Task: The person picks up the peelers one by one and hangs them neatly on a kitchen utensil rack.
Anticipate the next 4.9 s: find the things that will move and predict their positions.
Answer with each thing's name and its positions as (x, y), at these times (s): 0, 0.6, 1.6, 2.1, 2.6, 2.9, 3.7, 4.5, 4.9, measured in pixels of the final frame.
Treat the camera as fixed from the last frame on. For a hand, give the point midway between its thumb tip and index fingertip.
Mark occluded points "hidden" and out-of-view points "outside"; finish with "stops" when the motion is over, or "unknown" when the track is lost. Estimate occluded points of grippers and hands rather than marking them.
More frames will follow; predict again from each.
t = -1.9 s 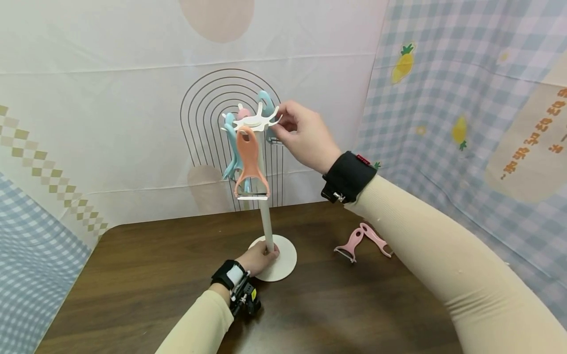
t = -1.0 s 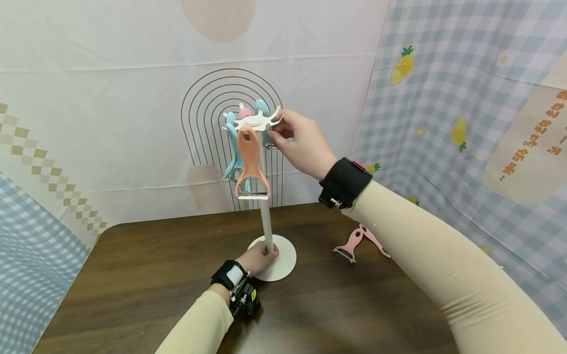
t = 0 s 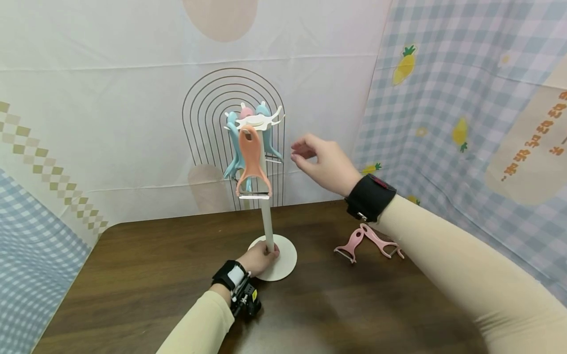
pink peeler: (352, 245) (352, 245) (341, 253) (338, 244) (336, 235) (327, 205) (300, 128) (288, 125) (283, 129)
right hand: (295, 156) (340, 225) (345, 247) (344, 241) (345, 235) (337, 215) (304, 136) (291, 133) (288, 137)

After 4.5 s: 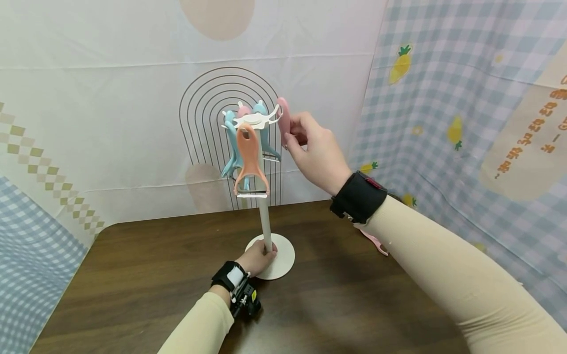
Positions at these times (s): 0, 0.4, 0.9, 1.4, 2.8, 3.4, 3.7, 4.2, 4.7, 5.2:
pink peeler: (285, 124) (280, 128) (278, 133) (276, 141) stops
pink peeler: (372, 239) (372, 239) (372, 239) (372, 239) (371, 236) (371, 236) (370, 236) (365, 235) (365, 236) (360, 231)
right hand: (288, 132) (285, 136) (286, 145) (322, 177) (374, 235) (373, 236) (372, 236) (370, 237) (370, 238) (363, 231)

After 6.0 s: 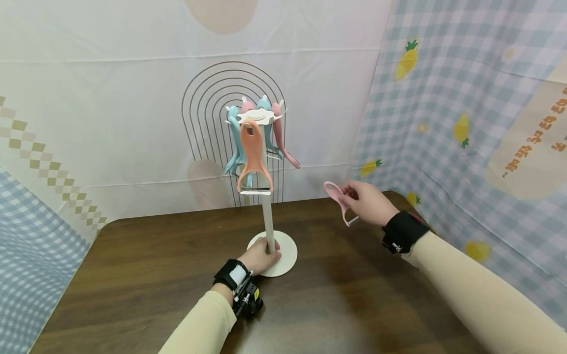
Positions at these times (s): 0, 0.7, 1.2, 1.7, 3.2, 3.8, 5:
pink peeler: (341, 201) (335, 168) (327, 156) (307, 142) (289, 141) (279, 147) (279, 147)
right hand: (341, 198) (337, 165) (330, 152) (310, 138) (293, 137) (320, 155) (389, 227)

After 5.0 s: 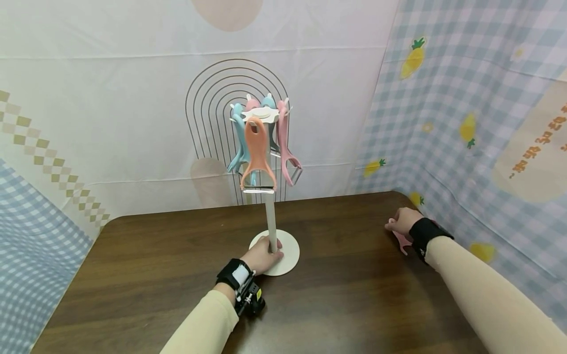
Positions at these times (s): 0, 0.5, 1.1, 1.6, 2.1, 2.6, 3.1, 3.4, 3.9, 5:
pink peeler: (400, 238) (399, 235) (398, 234) (396, 234) (387, 230) (361, 209) (338, 193) (329, 188) (323, 175) (287, 149)
right hand: (393, 227) (398, 234) (402, 238) (400, 238) (388, 228) (364, 203) (341, 189) (332, 184) (326, 172) (294, 144)

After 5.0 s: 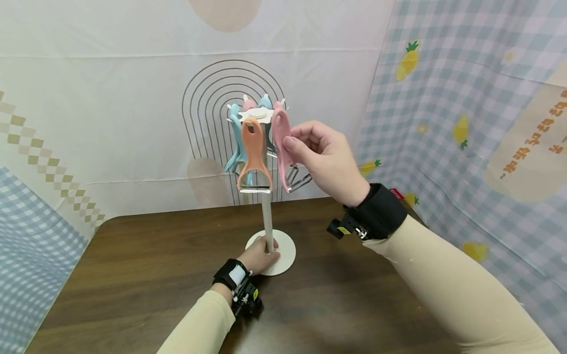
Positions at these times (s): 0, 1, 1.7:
right hand: (290, 144) (282, 154) unknown

